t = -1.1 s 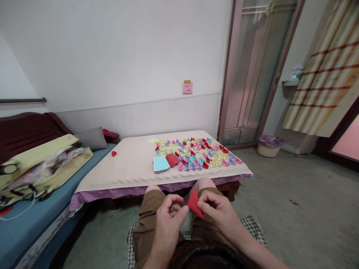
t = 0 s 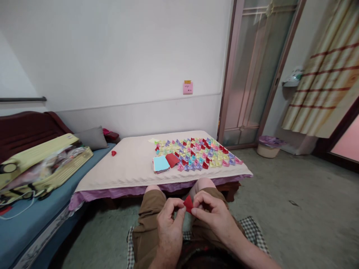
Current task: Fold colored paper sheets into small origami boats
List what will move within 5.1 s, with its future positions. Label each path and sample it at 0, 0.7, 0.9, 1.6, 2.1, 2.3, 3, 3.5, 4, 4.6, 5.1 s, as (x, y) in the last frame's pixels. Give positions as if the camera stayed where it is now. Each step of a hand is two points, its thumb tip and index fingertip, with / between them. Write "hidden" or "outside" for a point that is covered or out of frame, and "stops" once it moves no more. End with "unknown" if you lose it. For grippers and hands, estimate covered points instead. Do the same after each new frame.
left hand: (184, 207)/(186, 210) (179, 204)/(180, 206) (180, 205)/(182, 206) (184, 201)/(187, 199) (186, 203)/(187, 206) (187, 204)/(182, 196) (184, 208)/(188, 204) (178, 201)/(181, 208) (179, 204)/(185, 208) (180, 205)/(184, 210) (181, 208)/(184, 214)
right hand: (192, 209)/(196, 211) (195, 212)/(188, 205) (192, 212)/(189, 212) (191, 206)/(193, 212) (196, 203)/(197, 204) (195, 201)/(196, 202) (193, 201)/(194, 203) (187, 213)/(184, 208) (187, 207)/(187, 209) (186, 209)/(186, 207) (186, 210)/(185, 208)

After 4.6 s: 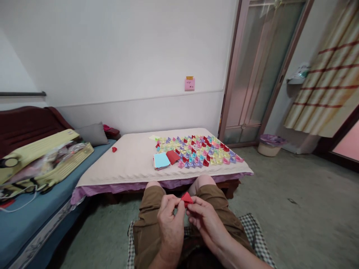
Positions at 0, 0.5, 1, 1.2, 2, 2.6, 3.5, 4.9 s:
left hand: (180, 201)/(185, 206) (181, 204)/(184, 210) (180, 202)/(183, 209) (179, 201)/(182, 208) (180, 201)/(183, 207) (180, 201)/(183, 207) (177, 196)/(178, 192) (185, 200)/(183, 194)
right hand: (187, 205)/(186, 203) (186, 206)/(186, 204) (189, 208)/(186, 202) (190, 203)/(187, 200) (189, 202)/(189, 202) (189, 201)/(187, 202) (192, 201)/(192, 204) (192, 200)/(195, 207)

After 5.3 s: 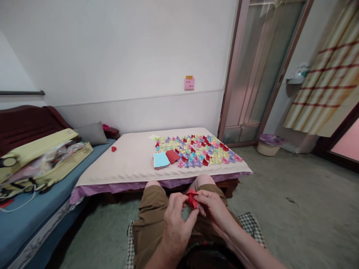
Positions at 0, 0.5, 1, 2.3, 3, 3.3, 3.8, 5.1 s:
red origami boat: (192, 199) (191, 198) (191, 197) (191, 203) (189, 208) (189, 208) (183, 200) (177, 180)
left hand: (193, 208)/(192, 201) (188, 207)/(193, 207) (188, 206)/(195, 207) (190, 203)/(190, 206) (187, 207)/(187, 212) (185, 208)/(186, 213) (181, 199)/(183, 204) (168, 175)/(169, 179)
right hand: (194, 195)/(196, 202) (192, 195)/(193, 200) (192, 193)/(193, 200) (194, 200)/(196, 205) (190, 205)/(193, 211) (190, 202)/(193, 214) (191, 195)/(190, 201) (181, 174)/(181, 178)

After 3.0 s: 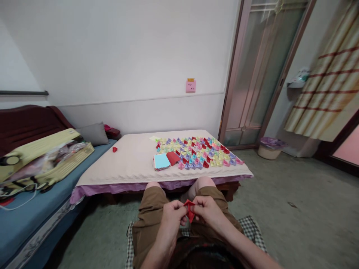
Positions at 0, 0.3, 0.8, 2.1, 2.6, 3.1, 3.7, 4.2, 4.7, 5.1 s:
red origami boat: (190, 210) (189, 209) (184, 201) (178, 182) (175, 160) (157, 142) stops
left hand: (187, 208)/(188, 213) (186, 209)/(187, 214) (182, 201)/(183, 205) (169, 176)/(170, 180) (147, 139)/(147, 140) (142, 146)/(142, 146) (141, 145)/(140, 146) (158, 149)/(159, 151) (164, 158)/(163, 158) (161, 158)/(161, 160)
right hand: (191, 206)/(193, 212) (191, 203)/(194, 215) (192, 196)/(191, 203) (182, 175)/(181, 180) (176, 154)/(176, 158) (158, 139)/(158, 140) (168, 146)/(169, 148) (178, 153)/(178, 153) (172, 157)/(170, 157) (171, 158)/(169, 157)

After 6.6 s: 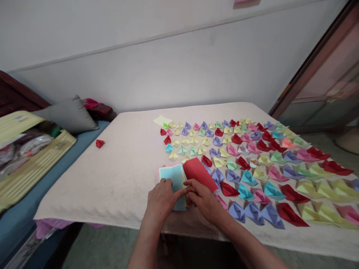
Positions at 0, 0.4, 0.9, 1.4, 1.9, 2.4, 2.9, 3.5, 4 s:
light blue paper sheet: (174, 184) (173, 183) (168, 176) (187, 180) (194, 179) (194, 173) (195, 172) (193, 172) (191, 174)
left hand: (186, 188)/(173, 188) (178, 191)/(173, 188) (168, 179)/(168, 187) (178, 180)/(177, 185) (182, 181)/(177, 169) (184, 180)/(185, 175) (181, 170)/(180, 168) (186, 171)/(187, 166) (182, 170)/(186, 169)
right hand: (191, 193)/(183, 186) (193, 193)/(185, 186) (191, 188)/(186, 186) (200, 178)/(195, 170) (207, 178)/(204, 168) (205, 183)/(206, 162) (214, 187)/(206, 185) (208, 191)/(201, 189) (205, 193)/(197, 193)

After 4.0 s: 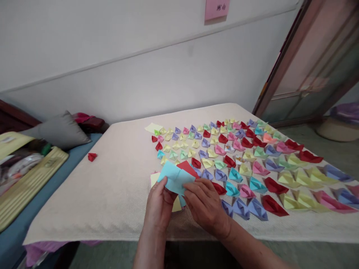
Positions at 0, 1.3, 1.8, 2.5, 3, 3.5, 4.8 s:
light blue paper sheet: (176, 178) (179, 192) (151, 193) (92, 167) (83, 166) stops
red paper sheet: (188, 168) (188, 168) (188, 168) (194, 182) (197, 182) (192, 181) (175, 180)
pale yellow paper sheet: (176, 204) (176, 204) (176, 204) (176, 204) (176, 204) (164, 185) (180, 210)
right hand: (190, 195)/(182, 195) (181, 199)/(175, 194) (183, 205)/(172, 200) (202, 173)/(198, 170) (206, 170)/(203, 168) (203, 169)/(199, 168) (186, 187)/(180, 182)

